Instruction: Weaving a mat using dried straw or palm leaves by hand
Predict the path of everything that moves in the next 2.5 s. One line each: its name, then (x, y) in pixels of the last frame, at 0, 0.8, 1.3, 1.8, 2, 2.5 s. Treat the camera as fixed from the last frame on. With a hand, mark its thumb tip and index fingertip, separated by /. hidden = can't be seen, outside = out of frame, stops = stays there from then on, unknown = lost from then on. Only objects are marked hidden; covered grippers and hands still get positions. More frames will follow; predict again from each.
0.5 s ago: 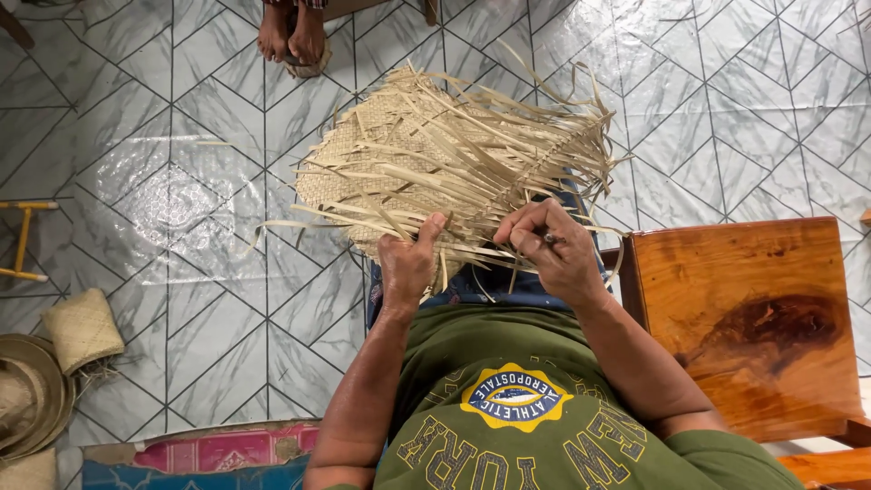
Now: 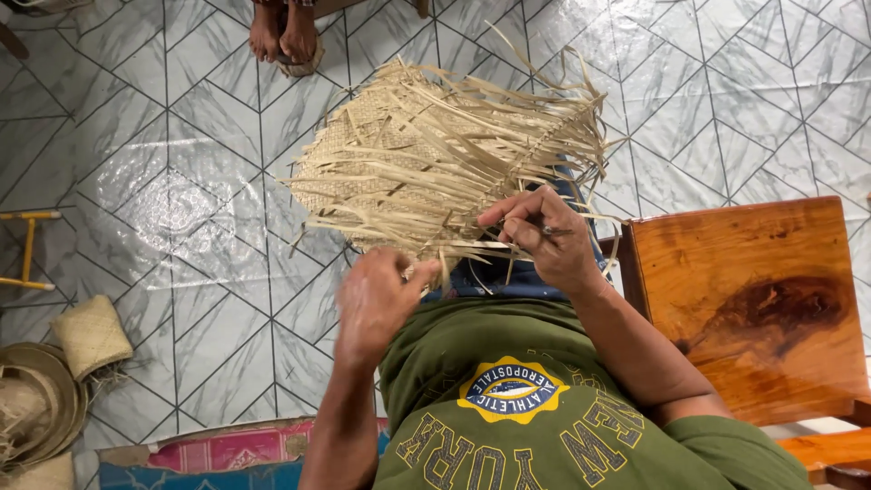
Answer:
small thin metal tool: (553, 231) (536, 209) (515, 215) (495, 221) (499, 220) (521, 216)
left hand: (439, 264)/(404, 274) (457, 221)/(458, 223) (439, 230)/(412, 204) (420, 248)/(420, 237) (445, 231)/(448, 246) (441, 219)/(434, 257)
right hand: (506, 219)/(510, 225) (501, 205)/(500, 208) (543, 197)/(538, 175) (471, 230)/(486, 221) (473, 231)/(487, 223) (497, 225)/(511, 221)

